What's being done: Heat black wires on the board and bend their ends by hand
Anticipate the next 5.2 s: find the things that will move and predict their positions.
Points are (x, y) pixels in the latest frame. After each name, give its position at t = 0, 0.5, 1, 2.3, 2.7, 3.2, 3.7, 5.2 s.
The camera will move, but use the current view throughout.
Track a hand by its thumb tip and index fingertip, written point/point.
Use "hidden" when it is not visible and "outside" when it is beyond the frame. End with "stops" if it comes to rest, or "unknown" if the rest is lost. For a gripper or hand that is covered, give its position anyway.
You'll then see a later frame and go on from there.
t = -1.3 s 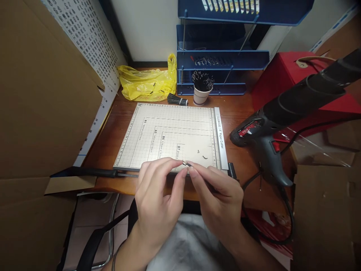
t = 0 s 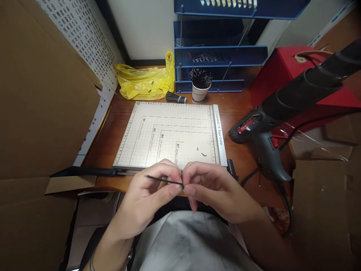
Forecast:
thin black wire: (166, 181) (174, 166) (161, 167) (170, 147) (169, 150) (168, 149) (171, 150) (168, 157)
left hand: (181, 181)/(180, 187) (179, 173)/(178, 181) (178, 170)/(178, 172) (173, 169)/(180, 166) (174, 173)/(181, 172) (174, 173)/(182, 165) (175, 174)/(184, 170) (177, 175)/(182, 187)
right hand: (181, 187)/(184, 191) (184, 177)/(182, 186) (181, 174)/(184, 182) (187, 169)/(181, 176) (188, 171)/(185, 183) (189, 169)/(188, 187) (188, 171)/(186, 184) (190, 182)/(190, 195)

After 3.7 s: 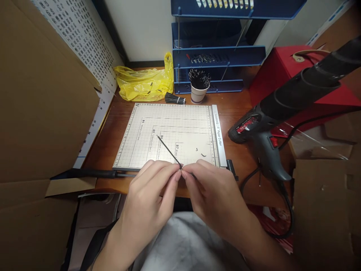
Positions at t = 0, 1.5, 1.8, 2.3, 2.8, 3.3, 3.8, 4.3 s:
thin black wire: (170, 151) (166, 158) (175, 155) (173, 151) (173, 155) (168, 161) (166, 159) (165, 150)
left hand: (174, 176)/(183, 171) (176, 176)/(181, 188) (175, 173)/(181, 185) (177, 175)/(186, 177) (179, 180)/(185, 188) (178, 176)/(180, 193) (179, 171)/(184, 177) (180, 165)/(185, 170)
right hand: (187, 172)/(185, 185) (189, 183)/(189, 196) (196, 176)/(193, 187) (191, 178)/(189, 190) (190, 181)/(188, 193) (192, 182)/(190, 197) (191, 169)/(184, 172) (192, 164)/(184, 171)

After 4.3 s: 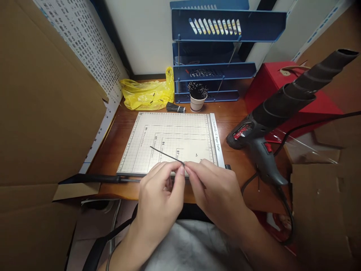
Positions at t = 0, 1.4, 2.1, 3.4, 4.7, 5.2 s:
thin black wire: (168, 155) (175, 160) (177, 152) (167, 160) (179, 191) (179, 188)
left hand: (181, 169)/(185, 173) (184, 174)/(189, 179) (182, 173)/(188, 171) (182, 171)/(190, 172) (184, 176)/(185, 174) (182, 172)/(183, 175)
right hand: (192, 168)/(185, 174) (196, 173)/(193, 185) (190, 172)/(190, 183) (188, 171)/(179, 175) (186, 169)/(187, 177) (184, 167)/(185, 174)

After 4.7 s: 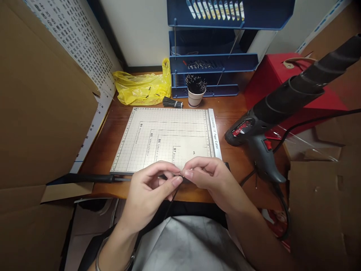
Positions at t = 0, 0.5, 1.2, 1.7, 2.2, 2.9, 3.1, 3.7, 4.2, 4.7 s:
thin black wire: (174, 194) (175, 190) (180, 176) (188, 182) (185, 171) (186, 173) (188, 176) (186, 179) (191, 172) (193, 181)
left hand: (179, 177)/(181, 175) (178, 173)/(179, 176) (176, 171)/(179, 174) (171, 167)/(176, 167) (171, 168)/(177, 167) (174, 172)/(180, 172) (174, 175)/(181, 176) (175, 179)/(180, 182) (176, 171)/(180, 173) (175, 172)/(180, 175)
right hand: (181, 171)/(183, 178) (180, 168)/(181, 175) (183, 162)/(183, 170) (179, 168)/(178, 178) (183, 170)/(174, 177) (186, 177)/(187, 195) (189, 184)/(191, 199) (187, 184)/(187, 200) (188, 171)/(189, 188) (186, 175)/(186, 191)

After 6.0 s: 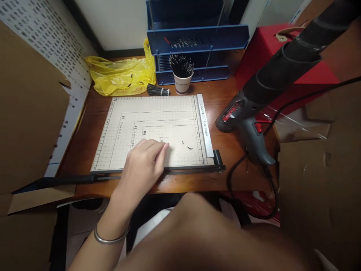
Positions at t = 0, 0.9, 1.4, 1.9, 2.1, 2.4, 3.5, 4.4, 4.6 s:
thin black wire: (179, 160) (173, 153) (173, 158) (172, 162) (172, 163) (172, 163) (183, 166) (175, 164) (176, 164)
left hand: (167, 147)/(167, 152) (165, 160)/(168, 155) (160, 161)/(166, 159) (157, 164)/(166, 164) (157, 163)/(165, 163) (154, 165)/(161, 165) (155, 168)/(158, 164) (160, 165)/(168, 167) (161, 165)/(168, 167)

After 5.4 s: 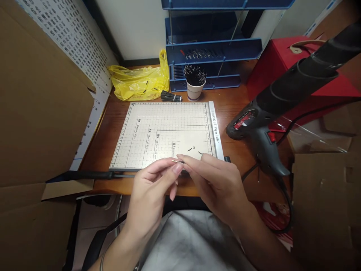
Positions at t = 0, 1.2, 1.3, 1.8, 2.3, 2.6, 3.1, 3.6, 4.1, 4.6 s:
thin black wire: (184, 163) (182, 165) (181, 165) (182, 169) (182, 171) (184, 168) (194, 174) (192, 174) (193, 225) (155, 205)
left hand: (183, 164)/(181, 166) (179, 167)/(176, 175) (179, 167)/(176, 175) (177, 173)/(177, 181) (174, 173)/(180, 178) (172, 173)/(178, 168) (171, 172)/(179, 170) (175, 172)/(182, 173) (181, 178)/(185, 183) (181, 177)/(180, 186)
right hand: (190, 168)/(177, 165) (191, 169)/(188, 180) (189, 168)/(186, 179) (181, 171)/(182, 182) (183, 172)/(181, 181) (186, 172)/(185, 187) (186, 173)/(182, 184) (190, 175)/(182, 182) (190, 170)/(185, 186) (184, 175)/(193, 194)

